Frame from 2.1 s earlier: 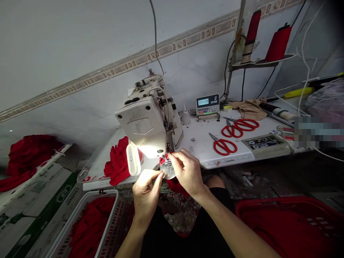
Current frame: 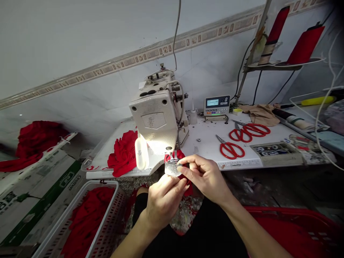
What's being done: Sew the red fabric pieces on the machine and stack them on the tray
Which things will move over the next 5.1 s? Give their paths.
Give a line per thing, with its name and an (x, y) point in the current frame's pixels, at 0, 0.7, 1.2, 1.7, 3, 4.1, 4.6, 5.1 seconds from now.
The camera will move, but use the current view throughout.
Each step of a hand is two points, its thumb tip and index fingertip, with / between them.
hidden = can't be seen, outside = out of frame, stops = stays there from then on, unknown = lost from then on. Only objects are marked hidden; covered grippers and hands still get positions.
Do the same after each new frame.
left hand: (183, 188)/(189, 183) (178, 190)/(187, 175) (188, 194)/(191, 196) (172, 171)/(175, 169) (167, 169)/(166, 161) (168, 163)/(164, 155) (167, 165)/(172, 164) (184, 199)/(191, 206)
right hand: (181, 166)/(180, 164) (187, 186)/(187, 195) (181, 179)/(180, 191) (177, 163)/(177, 173) (176, 155)/(174, 160) (175, 155)/(173, 160) (184, 154)/(179, 155) (175, 163)/(174, 168)

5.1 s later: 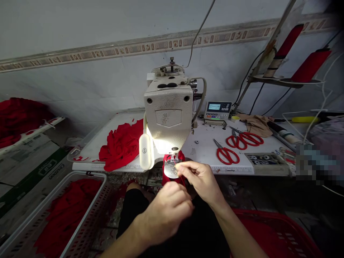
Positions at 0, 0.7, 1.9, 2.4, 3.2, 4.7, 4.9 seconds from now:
red-handled scissors: (225, 154) (224, 153) (198, 223) (193, 211) (221, 152) (225, 154) (225, 154)
left hand: (185, 203)/(191, 211) (170, 170)/(174, 166) (172, 177)/(177, 173) (175, 180)/(181, 175) (172, 168)/(172, 167) (171, 166)/(172, 164) (170, 166)/(172, 164)
right hand: (179, 165)/(176, 169) (224, 150)/(225, 151) (198, 215)/(184, 205) (191, 201)/(180, 212) (223, 153)/(224, 151) (198, 171)/(197, 174) (198, 172)/(197, 175)

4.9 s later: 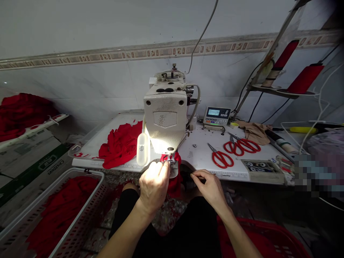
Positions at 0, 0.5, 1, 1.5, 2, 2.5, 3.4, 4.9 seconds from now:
right hand: (193, 174)/(192, 177) (190, 175)/(188, 178) (180, 165)/(176, 159) (179, 164)/(176, 159) (179, 167)/(177, 162) (181, 166)/(177, 162) (175, 162)/(168, 157) (182, 162)/(180, 164)

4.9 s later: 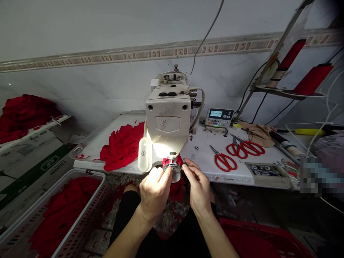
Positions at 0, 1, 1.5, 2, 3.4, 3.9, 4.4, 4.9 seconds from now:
right hand: (184, 166)/(183, 168) (186, 174)/(183, 171) (186, 175)/(183, 172) (187, 172)/(185, 170) (177, 167)/(171, 162) (180, 168)/(174, 161) (182, 169)/(178, 166) (183, 170)/(179, 167)

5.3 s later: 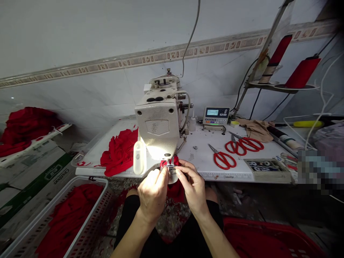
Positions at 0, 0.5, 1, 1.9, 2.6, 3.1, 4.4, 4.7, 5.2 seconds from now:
left hand: (166, 173)/(168, 167) (166, 173)/(167, 168) (168, 178)/(171, 173) (168, 176)/(170, 172) (167, 173)/(168, 168) stops
right hand: (180, 171)/(176, 169) (180, 171)/(176, 169) (178, 171)/(172, 169) (180, 168)/(177, 170) (182, 173)/(181, 175) (182, 174)/(180, 176) (183, 176)/(181, 177) (179, 172)/(177, 168) (175, 170)/(170, 163)

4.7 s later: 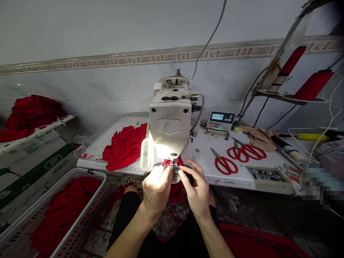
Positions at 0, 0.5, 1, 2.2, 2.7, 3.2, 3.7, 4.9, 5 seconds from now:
right hand: (183, 173)/(181, 169) (179, 170)/(175, 163) (179, 169)/(175, 162) (181, 170)/(177, 164) (176, 166)/(172, 170) (185, 167)/(182, 169) (187, 172)/(185, 172) (186, 176)/(183, 175) (186, 176)/(183, 175)

